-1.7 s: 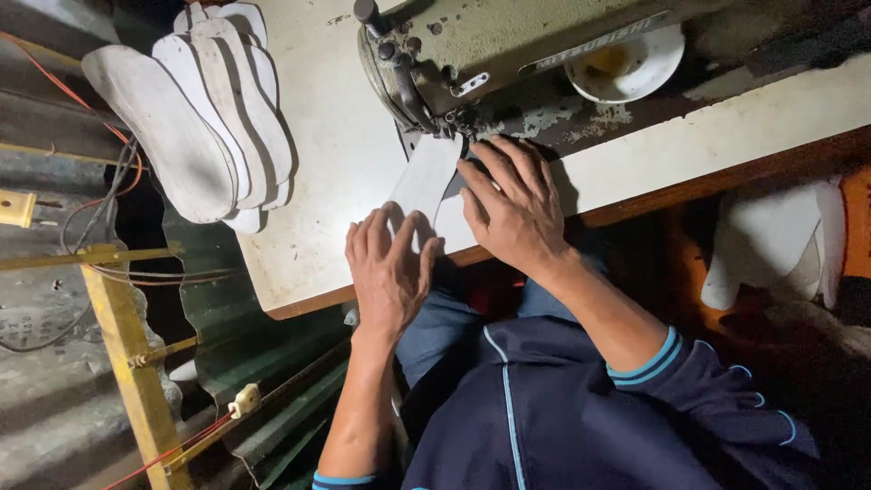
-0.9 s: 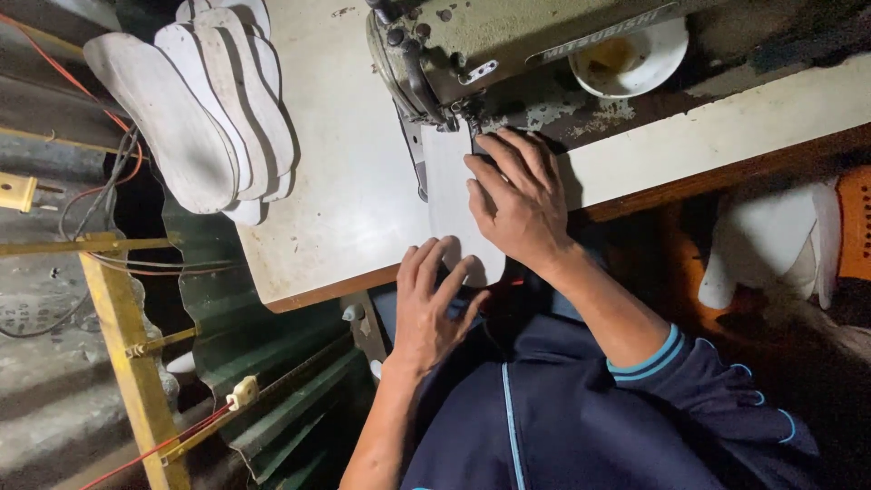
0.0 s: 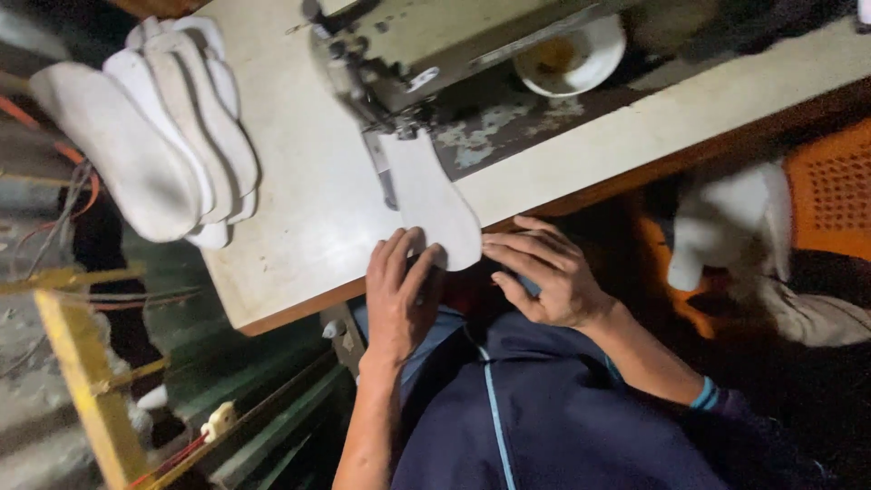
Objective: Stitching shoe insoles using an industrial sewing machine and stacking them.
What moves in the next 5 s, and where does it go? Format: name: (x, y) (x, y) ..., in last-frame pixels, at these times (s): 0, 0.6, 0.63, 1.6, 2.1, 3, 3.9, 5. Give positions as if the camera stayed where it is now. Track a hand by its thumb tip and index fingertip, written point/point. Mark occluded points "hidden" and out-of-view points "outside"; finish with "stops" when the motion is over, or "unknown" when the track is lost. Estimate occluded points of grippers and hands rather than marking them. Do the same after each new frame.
white fabric insole: (430, 199) (431, 191) (430, 192) (409, 172) (402, 163) (415, 160) (422, 150) (426, 148)
left hand: (440, 268)/(436, 246) (462, 265)/(444, 242) (461, 264)/(442, 242) (445, 239)/(426, 213) (429, 231)/(410, 201) (435, 235)/(422, 207) (439, 219)/(422, 195) (442, 203)/(390, 158)
right hand: (492, 273)/(481, 248) (483, 277)/(470, 259) (480, 276)/(467, 257) (449, 179)/(427, 166) (434, 215)/(422, 191) (489, 247)/(483, 213) (697, 240)/(731, 227) (731, 225)/(752, 223)

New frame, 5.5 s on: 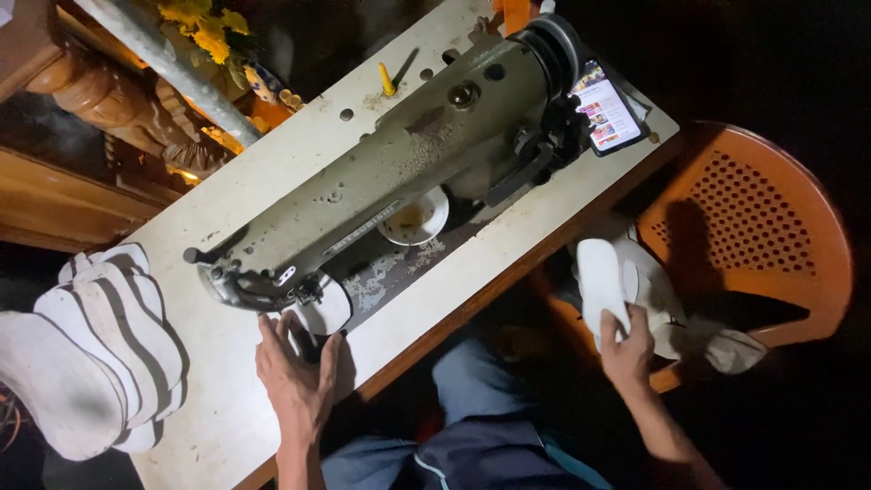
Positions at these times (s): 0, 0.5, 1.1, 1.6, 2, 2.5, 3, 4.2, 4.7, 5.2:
white fabric insole: (320, 305) (313, 295) (284, 282) (236, 234) (227, 232) (220, 251) (240, 309) (103, 351) (90, 350) (90, 350)
white fabric insole: (603, 293) (432, 372) (374, 349) (365, 347) (356, 341) (342, 338) (339, 332) (325, 317) stops
left hand: (340, 340)/(258, 312) (325, 334)/(246, 304) (318, 330)/(248, 302) (295, 325)/(261, 293) (282, 312)/(283, 293) (259, 297)/(247, 292) (245, 362)/(225, 358) (171, 386)/(144, 386) (324, 371)/(303, 359) (328, 363)/(310, 350)
right hand: (607, 314)/(619, 305) (436, 375)/(426, 344) (365, 354)/(357, 335) (365, 350)/(357, 331) (367, 376)/(361, 327) (358, 392)/(359, 363) (359, 385)/(354, 359) (350, 363)/(349, 335) (337, 360)/(336, 337) (337, 348)/(339, 327)

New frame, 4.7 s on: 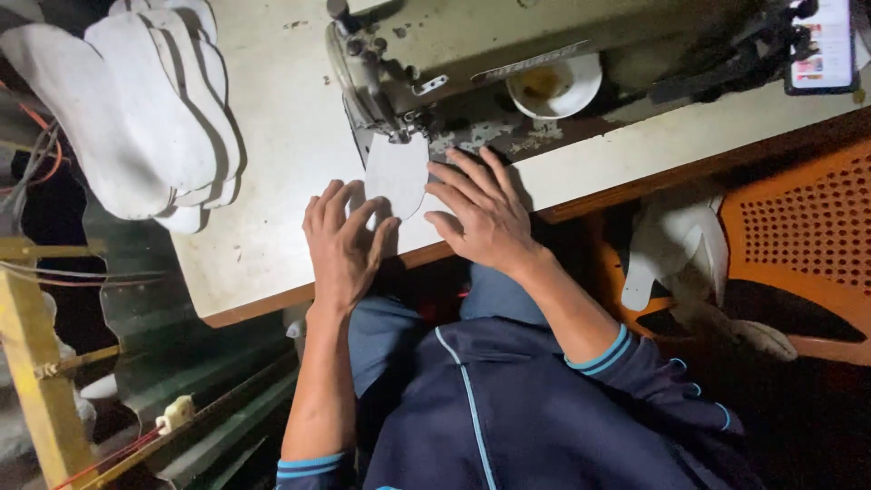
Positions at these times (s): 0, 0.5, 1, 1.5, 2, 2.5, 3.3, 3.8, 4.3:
white fabric insole: (396, 166) (400, 163) (407, 154) (388, 153) (387, 155) (375, 138) (349, 145) (359, 179) (397, 199)
left hand: (398, 220)/(379, 200) (400, 215)/(386, 195) (326, 148)/(331, 126) (339, 115)/(359, 93) (358, 126)/(360, 76) (348, 131)/(340, 97) (344, 173)/(319, 147) (367, 239)/(350, 219) (427, 279)/(417, 260)
right hand: (422, 213)/(427, 188) (426, 200)/(432, 180) (430, 204)/(436, 182) (411, 203)/(422, 170) (409, 204)/(420, 163) (414, 212)/(421, 169) (431, 209)/(437, 170) (419, 205)/(428, 176) (422, 206)/(430, 179)

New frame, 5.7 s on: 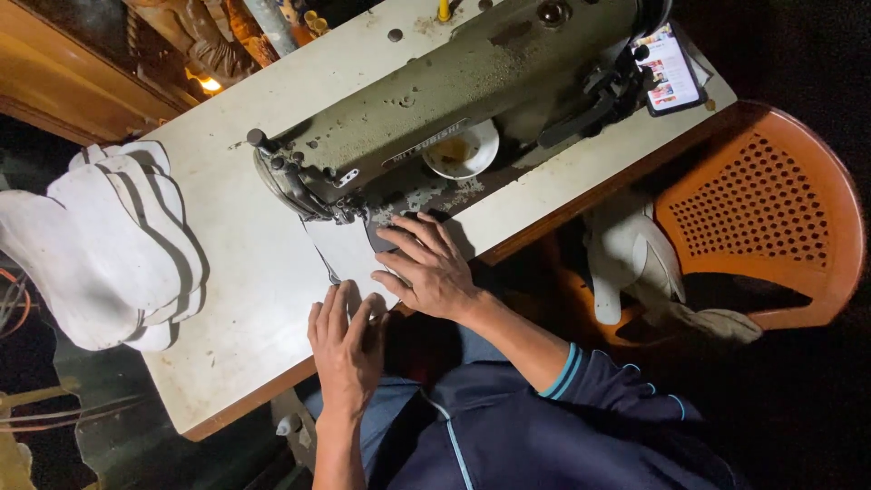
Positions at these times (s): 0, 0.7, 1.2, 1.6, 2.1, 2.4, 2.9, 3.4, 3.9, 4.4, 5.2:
white fabric insole: (348, 253) (343, 252) (342, 249) (341, 244) (340, 242) (340, 237) (340, 236) (333, 235) (331, 225) (314, 205) (287, 234)
left hand: (384, 318)/(372, 298) (381, 305)/(366, 284) (381, 293)/(362, 275) (377, 286)/(357, 267) (368, 280)/(349, 262) (362, 276)/(343, 258) (355, 270)/(336, 252) (348, 259)/(329, 241) (312, 242)/(312, 220) (307, 227)/(303, 201) (310, 258)/(286, 242)
right hand: (374, 275)/(379, 257) (374, 272)/(379, 256) (373, 271)/(377, 252) (372, 270)/(376, 251) (373, 268)/(378, 250) (374, 268)/(374, 249) (369, 274)/(368, 247) (359, 276)/(361, 244) (363, 277)/(356, 237) (363, 281)/(358, 240) (368, 276)/(371, 246)

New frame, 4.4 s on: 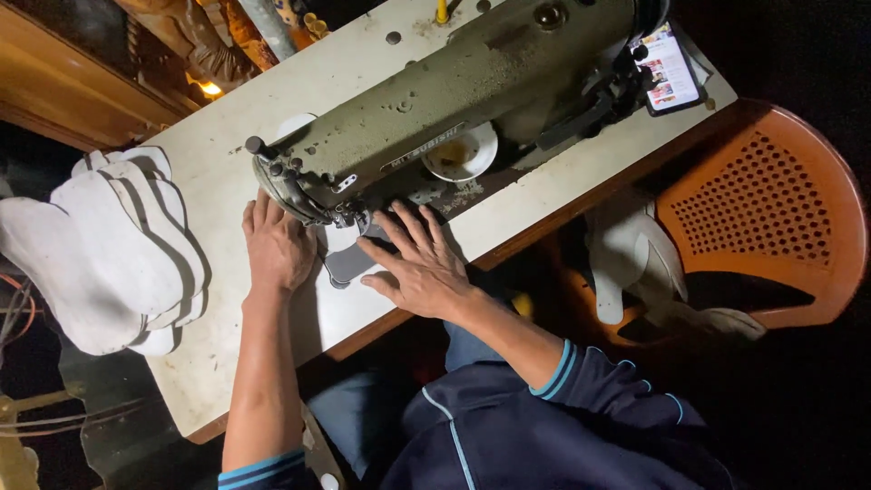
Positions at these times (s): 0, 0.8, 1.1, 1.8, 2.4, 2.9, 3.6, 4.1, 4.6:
white fabric insole: (316, 207) (289, 237) (307, 257) (348, 275) (360, 275) (356, 277) (346, 267) (348, 260) (345, 254)
left hand: (309, 229)/(305, 203) (312, 260)/(288, 244) (329, 288)/(309, 273) (391, 315)/(367, 295) (398, 332)/(374, 305) (384, 341)/(364, 312) (377, 325)/(352, 301) (378, 319)/(354, 293) (377, 310)/(351, 285)
right hand: (364, 283)/(359, 242) (370, 278)/(372, 249) (373, 278)/(375, 251) (375, 277)/(376, 251) (377, 280)/(378, 257) (374, 282)/(377, 263) (363, 283)/(369, 264) (368, 281)/(371, 258) (372, 278)/(375, 258)

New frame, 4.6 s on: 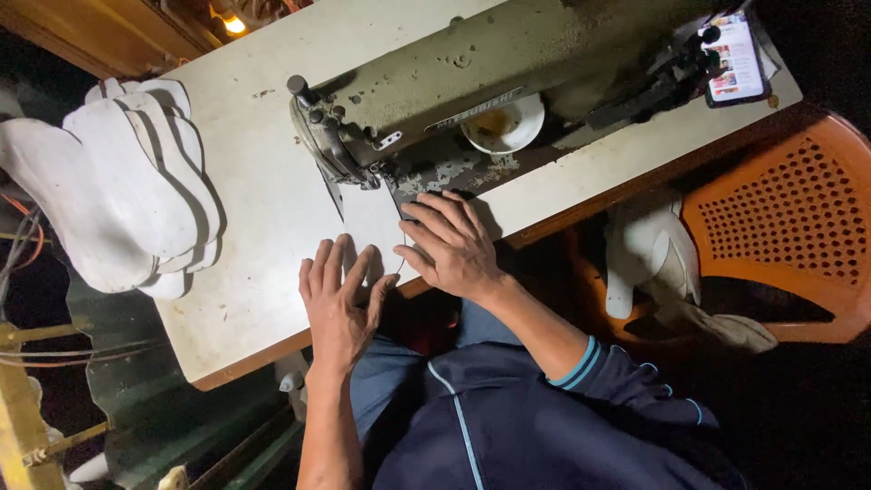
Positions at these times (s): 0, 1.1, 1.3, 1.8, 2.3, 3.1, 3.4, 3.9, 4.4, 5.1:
white fabric insole: (369, 218) (356, 206) (354, 203) (352, 195) (353, 193) (335, 178) (317, 169) (307, 185) (311, 212) (340, 230)
left hand: (396, 280)/(372, 251) (376, 253)/(353, 229) (376, 249)/(353, 224) (376, 240)/(352, 213) (367, 227)/(348, 204) (321, 181)/(318, 161) (320, 184)/(309, 156) (315, 212)/(298, 189) (328, 250)/(308, 228) (356, 286)/(338, 270)
right hand: (396, 247)/(401, 226) (384, 250)/(391, 228) (384, 250)/(389, 227) (384, 254)/(386, 219) (386, 258)/(385, 216) (382, 256)/(383, 209) (382, 258)/(380, 209) (378, 258)/(383, 215) (387, 264)/(395, 222) (398, 270)/(400, 235)

